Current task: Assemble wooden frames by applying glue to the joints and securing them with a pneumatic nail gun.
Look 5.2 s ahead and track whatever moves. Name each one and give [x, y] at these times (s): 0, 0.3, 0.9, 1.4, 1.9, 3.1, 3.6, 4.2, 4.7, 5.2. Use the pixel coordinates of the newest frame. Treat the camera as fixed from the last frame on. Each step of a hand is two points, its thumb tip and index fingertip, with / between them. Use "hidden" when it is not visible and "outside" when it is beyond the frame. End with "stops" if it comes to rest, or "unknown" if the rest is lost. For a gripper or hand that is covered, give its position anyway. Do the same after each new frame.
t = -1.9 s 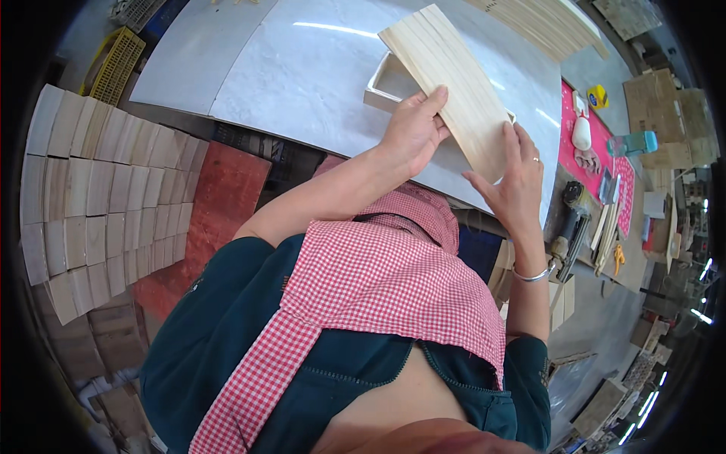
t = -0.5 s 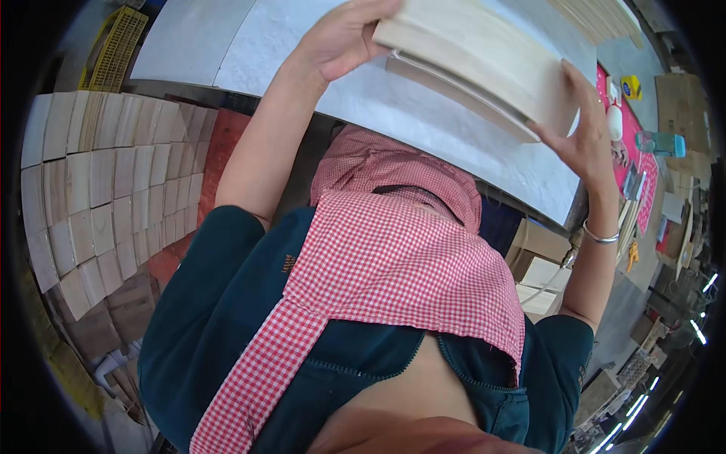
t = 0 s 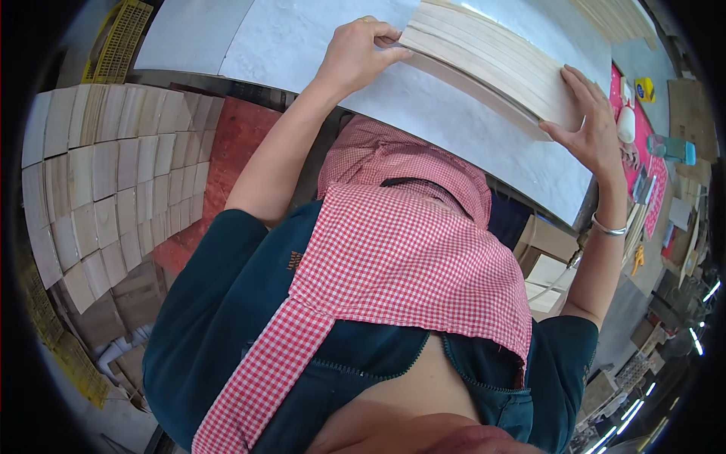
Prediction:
thin rectangular wooden panel: [490, 61] [483, 63] [479, 66] [482, 63] [494, 67] [518, 80] [477, 71] [458, 72] [447, 67] [483, 84]
rectangular wooden box frame: [474, 89] [470, 87] [466, 87] [470, 86] [483, 91] [513, 107] [472, 92] [460, 94] [460, 91] [477, 98]
pneumatic nail gun: [612, 216] [612, 216] [612, 216] [612, 216] [612, 216] [613, 200] [619, 214] [584, 169] stops
left hand: [403, 56]/[396, 39] [403, 51]/[397, 41] [397, 48]/[391, 42] [395, 50]/[386, 42] [391, 45]/[380, 35] [499, 108]/[515, 70] [514, 134]/[514, 103] [509, 135]/[509, 108] [510, 140]/[511, 112] [414, 87]/[416, 60]
right hand: [547, 118]/[562, 68] [540, 120]/[554, 72] [536, 111]/[547, 76] [532, 116]/[556, 75] [548, 144]/[550, 141] [597, 203]/[612, 212] [608, 217]/[606, 225] [570, 190]/[570, 204] [568, 187]/[567, 201] [573, 185]/[574, 203]

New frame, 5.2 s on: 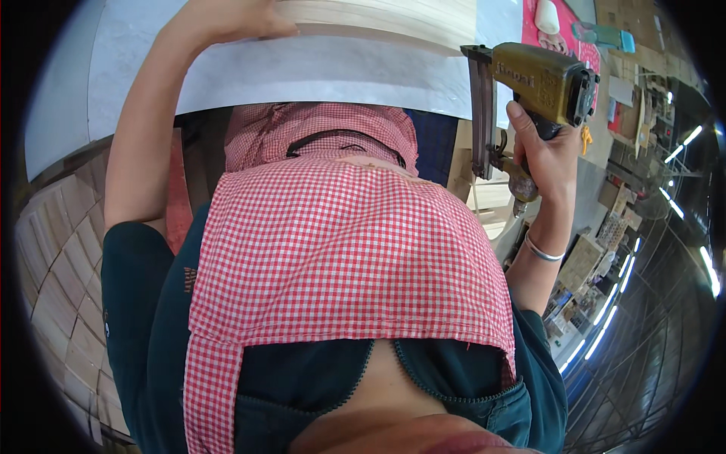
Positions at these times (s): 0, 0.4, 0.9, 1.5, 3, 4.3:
thin rectangular wooden panel: [372, 14] [401, 16] [408, 16] [440, 8] outside [391, 5]
rectangular wooden box frame: [369, 32] [400, 35] [406, 34] [425, 24] outside [361, 25]
pneumatic nail gun: [533, 98] [527, 88] [525, 89] [517, 77] [518, 75] [498, 78]
left hand: [290, 47]/[284, 16] [356, 49]/[352, 17] [368, 52]/[365, 18] [348, 49]/[340, 14] [362, 99]/[335, 42] outside
right hand: [510, 104]/[514, 122] [506, 100]/[511, 116] [501, 100]/[504, 113] [492, 98]/[498, 98] [492, 106]/[503, 94] [478, 106]/[489, 96]

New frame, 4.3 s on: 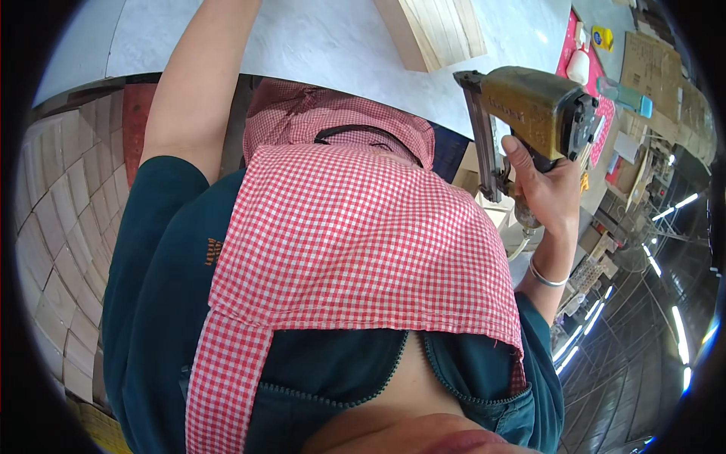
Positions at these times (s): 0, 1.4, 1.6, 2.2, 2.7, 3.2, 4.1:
thin rectangular wooden panel: [440, 20] [449, 3] [404, 8] [400, 11] [420, 15] [432, 17] outside
rectangular wooden box frame: [406, 32] [440, 25] [400, 26] [397, 27] [418, 31] [430, 30] [358, 19]
pneumatic nail gun: [529, 120] [563, 130] [568, 120] [557, 115] [538, 105] [539, 100] [481, 83]
left hand: outside outside [441, 51]/outside [438, 56]/[428, 3] [391, 52]/outside [397, 57]/[385, 1] [379, 62]/outside
right hand: [503, 139]/[513, 132] [537, 135]/[540, 140] [547, 125]/[547, 134] [536, 119]/[537, 131] [514, 115]/[518, 131] [510, 109]/[514, 122] [442, 117]/[462, 96]

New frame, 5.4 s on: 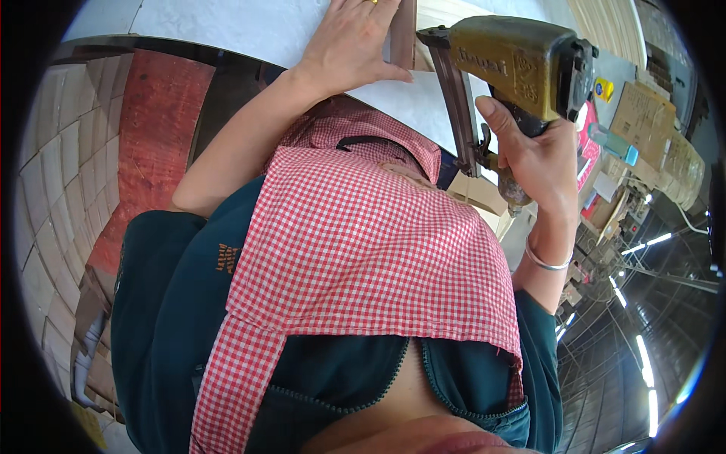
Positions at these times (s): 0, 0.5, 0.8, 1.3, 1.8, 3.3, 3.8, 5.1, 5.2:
thin rectangular wooden panel: [482, 14] [488, 41] [442, 3] outside hidden hidden hidden hidden hidden
rectangular wooden box frame: [404, 34] [472, 43] outside outside hidden hidden hidden hidden hidden
pneumatic nail gun: [513, 82] [573, 157] [561, 162] [553, 151] hidden [547, 165] stops
left hand: [411, 76]/outside [415, 41]/outside outside/[341, 16] [311, 47]/[311, 18] unknown
right hand: [479, 108]/[493, 100] [557, 164]/[558, 163] [544, 168]/[554, 167] [549, 152]/[555, 156] [463, 85]/[472, 74] [472, 90]/[479, 80] [476, 95]/[482, 85] [469, 89]/[474, 82] [468, 89]/[474, 82]

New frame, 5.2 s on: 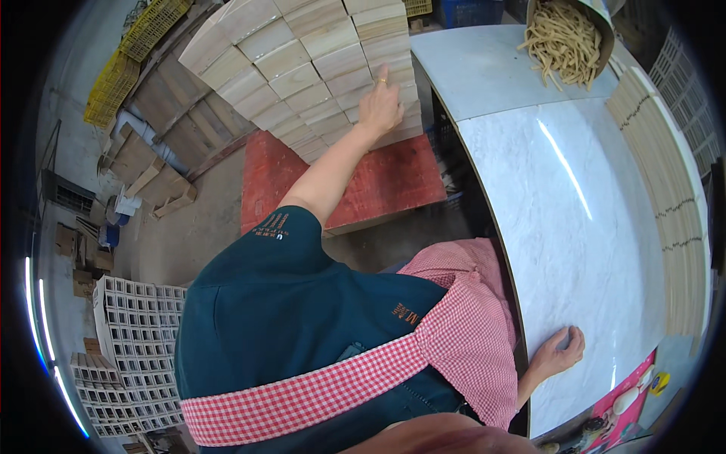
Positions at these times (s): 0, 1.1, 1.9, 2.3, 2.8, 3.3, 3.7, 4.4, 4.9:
bunch of long grooved wooden strips: hidden hidden [693, 198] [692, 192] [688, 198] [615, 277] [608, 278] [604, 267] [590, 295]
left hand: [398, 105]/[394, 91] outside [543, 224]/[532, 218] [559, 219]/[560, 214] [676, 134]/[664, 146] [592, 218]/[583, 217] [568, 174]/[588, 166] [553, 180]/[573, 163] [518, 186]/[541, 169]

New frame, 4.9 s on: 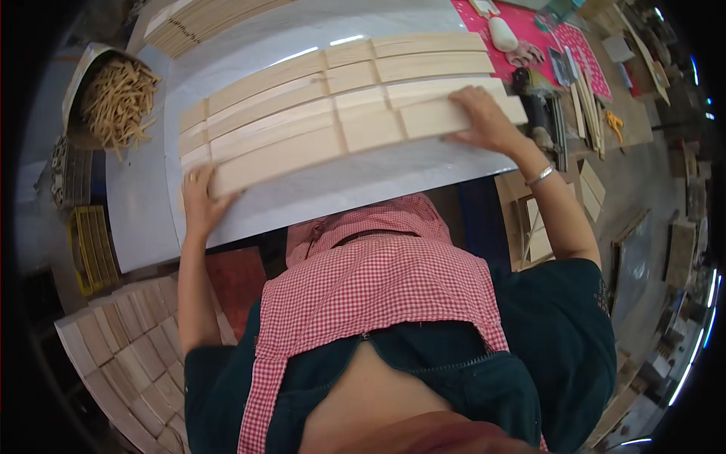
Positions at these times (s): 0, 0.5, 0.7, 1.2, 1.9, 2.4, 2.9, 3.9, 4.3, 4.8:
pneumatic nail gun: [533, 104] [533, 104] [533, 104] [544, 101] [552, 106] stops
bunch of long grooved wooden strips: [352, 104] [351, 120] [346, 118] [341, 113] [347, 114] [343, 113] [344, 109] [338, 119] [339, 124] [347, 117]
left hand: [233, 194]/[217, 168] [234, 215]/[219, 191] [237, 218]/[222, 196] [236, 208]/[222, 186] [219, 209]/[187, 202] [196, 189]/[176, 188] [187, 157]/[172, 160] [193, 134]/[176, 134] [197, 131]/[183, 130] [194, 132]/[184, 126]
right hand: [452, 137]/[448, 104] [453, 155]/[457, 128] [451, 153]/[458, 132] [536, 119]/[547, 113] [508, 115]/[511, 112] [505, 97]/[507, 94] [492, 68]/[494, 70] [482, 48]/[490, 51] [479, 47]/[485, 48] [487, 54]/[495, 51]

